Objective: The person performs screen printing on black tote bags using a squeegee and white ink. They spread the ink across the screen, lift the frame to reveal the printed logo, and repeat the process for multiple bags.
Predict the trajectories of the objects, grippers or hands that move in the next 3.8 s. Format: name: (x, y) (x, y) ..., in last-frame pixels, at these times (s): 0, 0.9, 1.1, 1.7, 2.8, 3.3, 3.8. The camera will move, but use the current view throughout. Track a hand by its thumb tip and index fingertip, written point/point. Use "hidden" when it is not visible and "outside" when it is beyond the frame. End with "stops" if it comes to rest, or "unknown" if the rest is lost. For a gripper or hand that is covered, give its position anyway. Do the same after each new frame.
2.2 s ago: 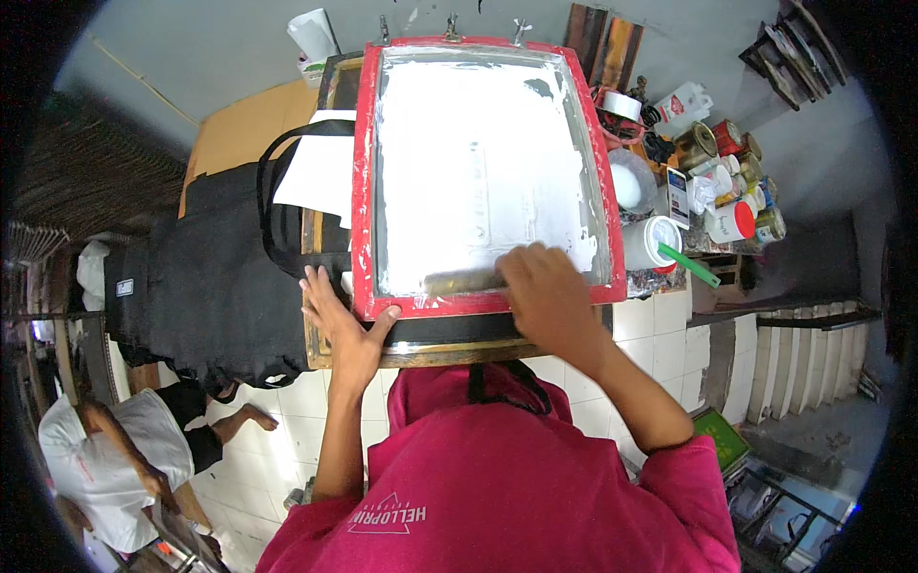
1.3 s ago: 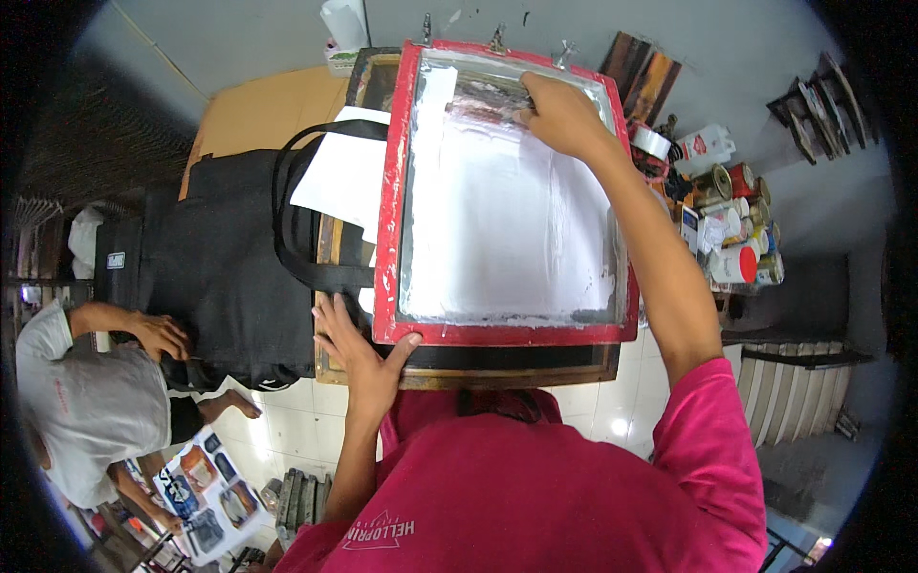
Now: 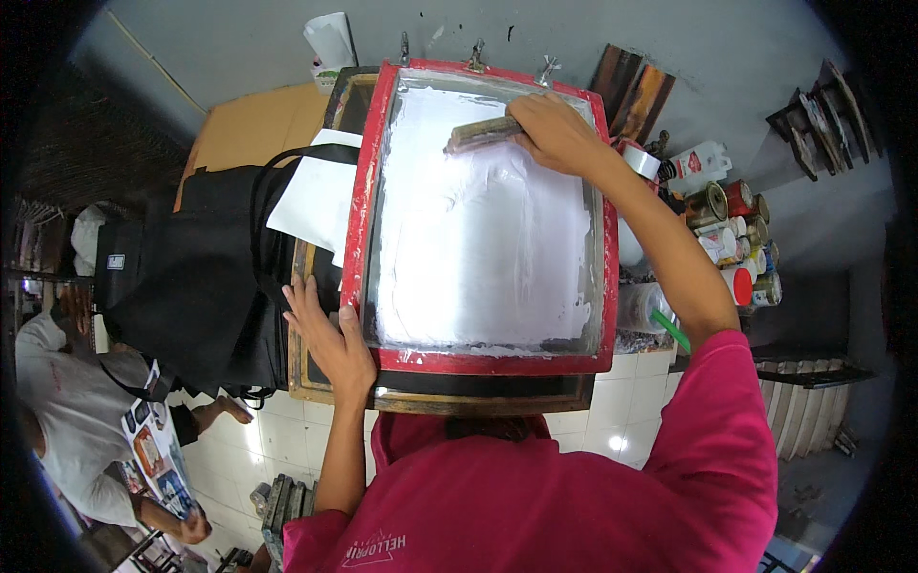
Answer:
wooden squeegee: (495, 132) (504, 265) (497, 258) (478, 133) (456, 150) (450, 269) (442, 348)
left hand: (346, 305)/(307, 280) (367, 309)/(326, 272) (366, 308)/(325, 273) (331, 311)/(301, 275) (433, 159)/(429, 141) (418, 280)/(416, 257) (406, 364)/(410, 331)
right hand: (515, 139)/(517, 120) (510, 293)/(532, 289) (499, 282)/(520, 281) (509, 162)/(514, 144) (490, 169)/(503, 154) (488, 279)/(493, 265) (483, 351)/(482, 334)

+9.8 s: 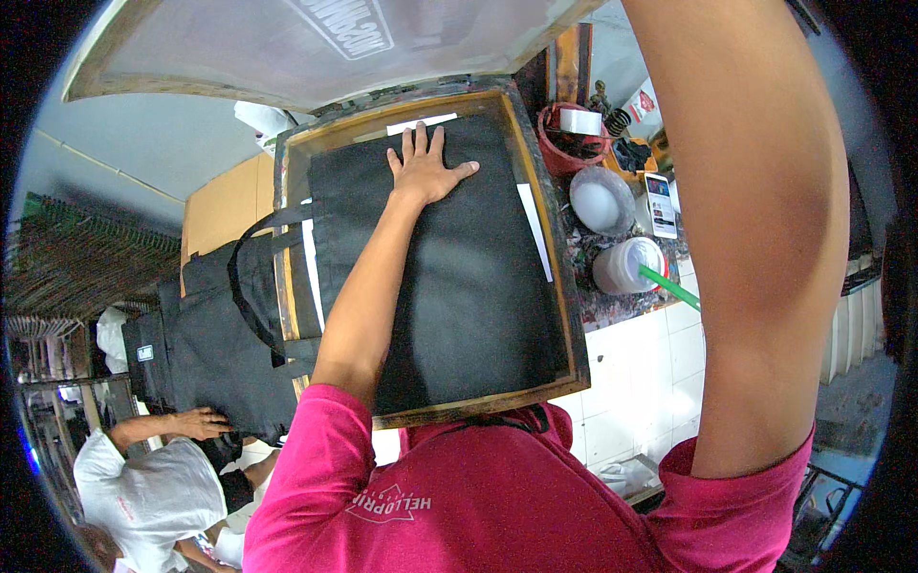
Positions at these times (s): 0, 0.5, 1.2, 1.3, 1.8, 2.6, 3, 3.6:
wooden squeegee: hidden hidden (430, 294) (430, 336) (389, 222) (378, 160) (390, 218) (412, 360)
red screen printing frame: hidden (336, 61) (434, 234) (435, 229) (437, 231) (429, 237) stops
black tote bag: (438, 265) (407, 406) stops
left hand: (479, 168)/(436, 127) (384, 124)/(387, 101) (397, 391)/(411, 383) (399, 392)/(413, 382) (399, 399)/(414, 387) (357, 176)/(348, 156) (368, 236)/(358, 217) (384, 374)/(377, 351)

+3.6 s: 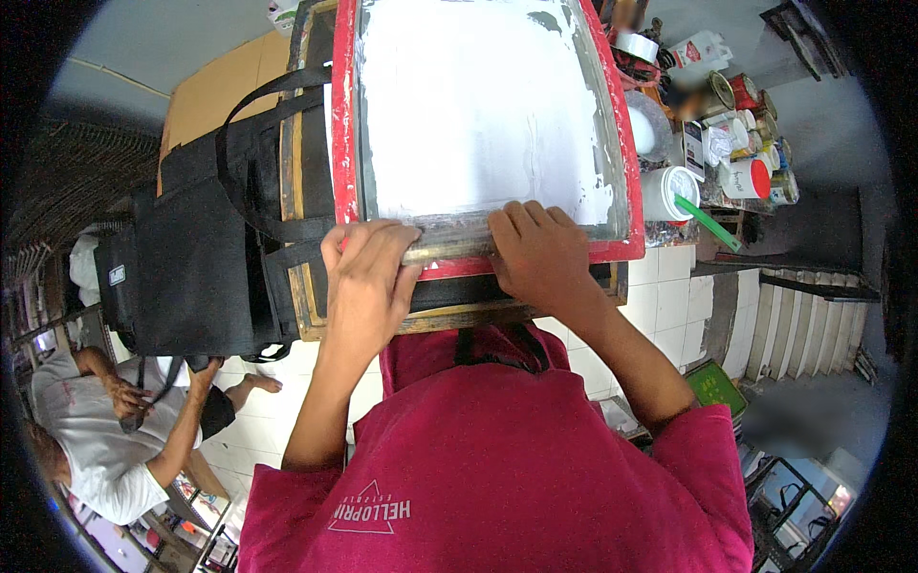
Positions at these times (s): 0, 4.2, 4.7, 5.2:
black tote bag: (194, 258) (468, 175) (471, 169) (480, 291)
left hand: (416, 262)/(413, 231) (546, 83)/(510, 28) (560, 82)/(504, 20) (572, 9)/outside

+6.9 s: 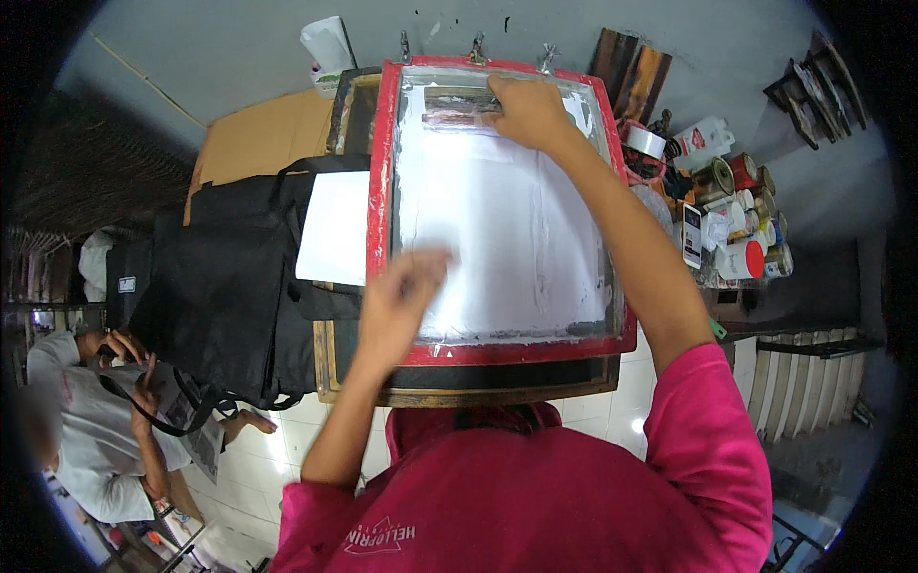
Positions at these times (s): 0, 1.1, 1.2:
wooden squeegee: (470, 107) (467, 310) (468, 319)
left hand: (437, 275)/(446, 254) (437, 328)/(437, 300) (436, 336)/(438, 308)
right hand: (488, 114)/(498, 93) (505, 313)/(508, 299) (505, 320)/(508, 306)

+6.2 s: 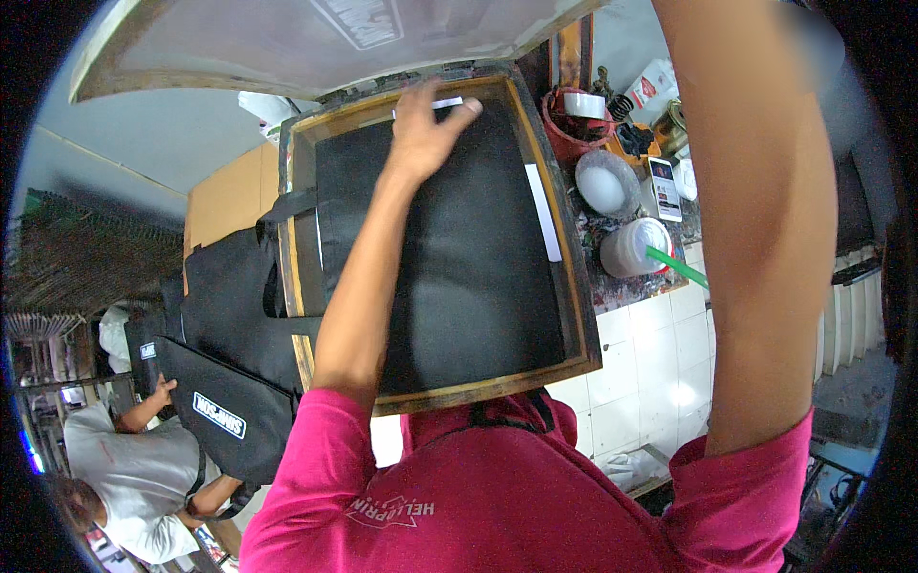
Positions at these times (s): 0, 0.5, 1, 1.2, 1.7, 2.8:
wooden squeegee: hidden (436, 287) (402, 262) (397, 153) (393, 121) (417, 303)
left hand: (476, 107)/(438, 79) (408, 368)/(424, 365) (413, 379)/(427, 364) (412, 378)/(428, 366) (364, 246)/(362, 221) (393, 326)/(385, 302)

